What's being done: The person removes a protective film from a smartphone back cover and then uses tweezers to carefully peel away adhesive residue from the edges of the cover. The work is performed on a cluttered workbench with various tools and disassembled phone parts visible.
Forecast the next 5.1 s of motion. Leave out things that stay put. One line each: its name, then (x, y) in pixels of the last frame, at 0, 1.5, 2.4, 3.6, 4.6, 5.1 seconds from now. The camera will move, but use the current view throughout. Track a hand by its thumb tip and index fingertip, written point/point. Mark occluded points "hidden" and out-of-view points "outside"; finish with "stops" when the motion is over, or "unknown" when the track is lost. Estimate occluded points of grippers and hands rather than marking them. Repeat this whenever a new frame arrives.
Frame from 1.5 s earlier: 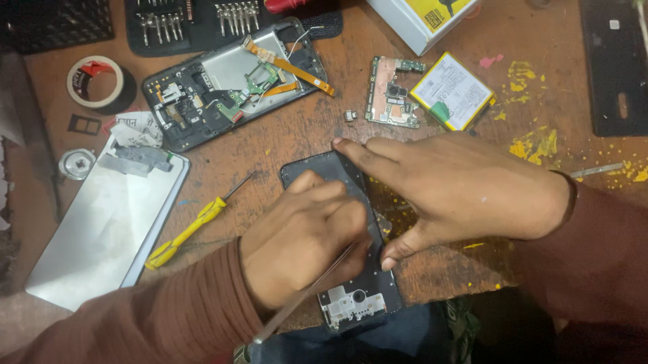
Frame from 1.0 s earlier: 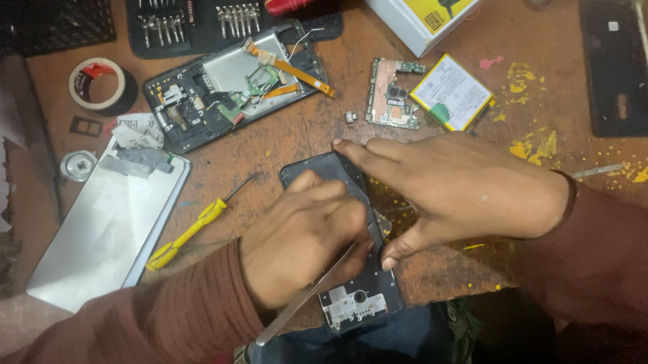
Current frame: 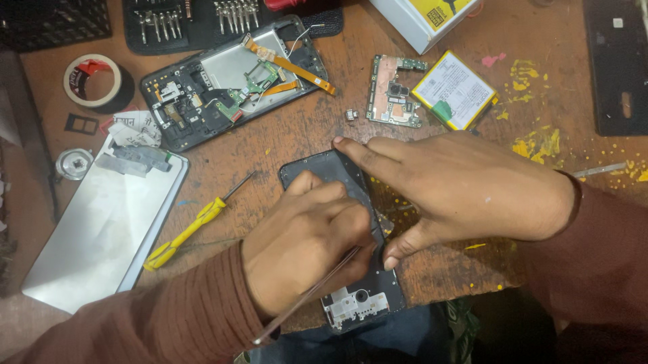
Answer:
metal tweezers: (308, 293) (315, 290) (291, 281) (296, 286) (304, 274) (305, 273)
left hand: (366, 259)/(354, 247) (370, 249)/(355, 238) (351, 247)/(339, 233) (350, 253)/(341, 237) (359, 234)/(348, 231) (359, 240)/(350, 230)
right hand: (397, 268)/(346, 137) (403, 266)/(345, 135) (388, 246)/(375, 190) (376, 197)/(363, 177) (394, 237)/(340, 147) (398, 271)/(338, 139)

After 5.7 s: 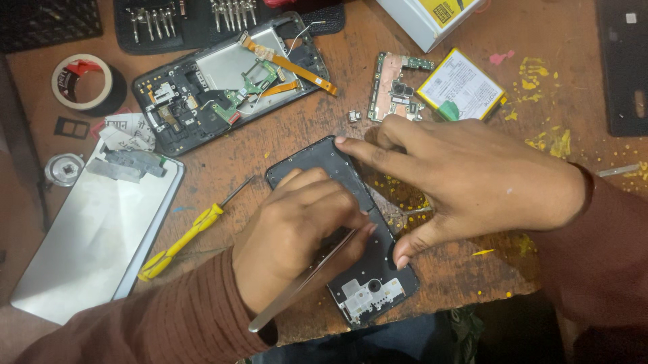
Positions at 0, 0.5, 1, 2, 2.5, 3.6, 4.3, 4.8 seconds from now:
left hand: (366, 235)/(353, 228) (364, 230)/(354, 223) (364, 229)/(350, 225) (366, 230)/(349, 226) (363, 244)/(356, 234) (370, 235)/(351, 233) (372, 233)/(353, 227) (362, 219)/(357, 209)

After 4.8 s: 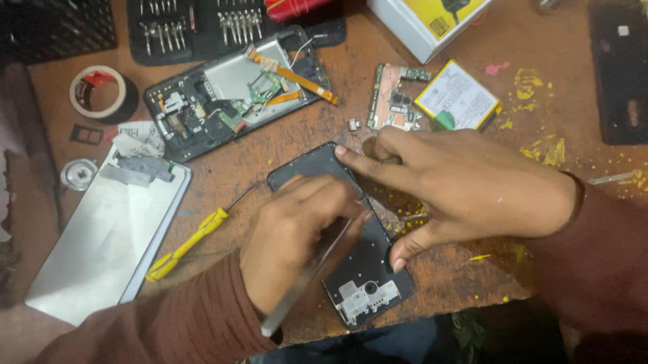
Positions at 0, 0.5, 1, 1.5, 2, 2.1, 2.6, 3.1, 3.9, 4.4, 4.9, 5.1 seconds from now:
left hand: (360, 221)/(355, 211) (357, 247)/(352, 234) (360, 246)/(354, 230) (360, 243)/(354, 227) (361, 236)/(353, 221) (360, 235)/(352, 220) (361, 238)/(353, 223) (357, 222)/(351, 209) (359, 240)/(353, 222) (359, 247)/(353, 236) (361, 248)/(354, 236) (356, 238)/(350, 220)

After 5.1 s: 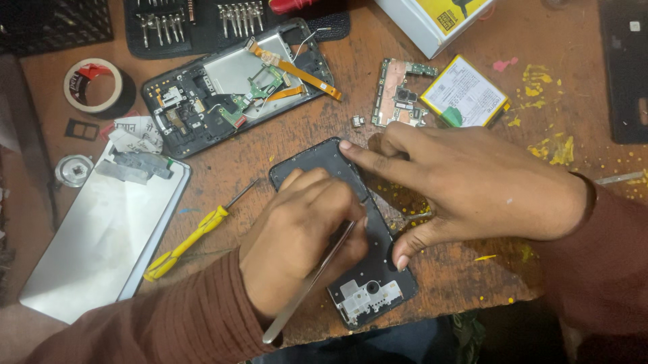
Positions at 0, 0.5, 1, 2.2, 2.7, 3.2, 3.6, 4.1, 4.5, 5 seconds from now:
metal tweezers: (314, 276) (316, 276) (316, 277) (324, 263) (319, 271) (319, 299) (317, 298) (316, 304) (327, 311) (332, 321)
left hand: (361, 239)/(355, 221) (363, 242)/(357, 224) (362, 240)/(357, 223) (352, 210)/(351, 196) (357, 223)/(350, 210) (369, 267)/(363, 254) (370, 266)/(362, 255) (371, 274)/(361, 260) (377, 284)/(363, 267) (377, 262)/(363, 250)
right hand: (403, 269)/(341, 146) (401, 270)/(341, 146) (403, 270)/(343, 149) (401, 277)/(352, 138) (402, 275)/(353, 141) (402, 278)/(351, 139) (401, 276)/(344, 139) (405, 267)/(344, 140) (415, 283)/(342, 142) (411, 286)/(343, 143)

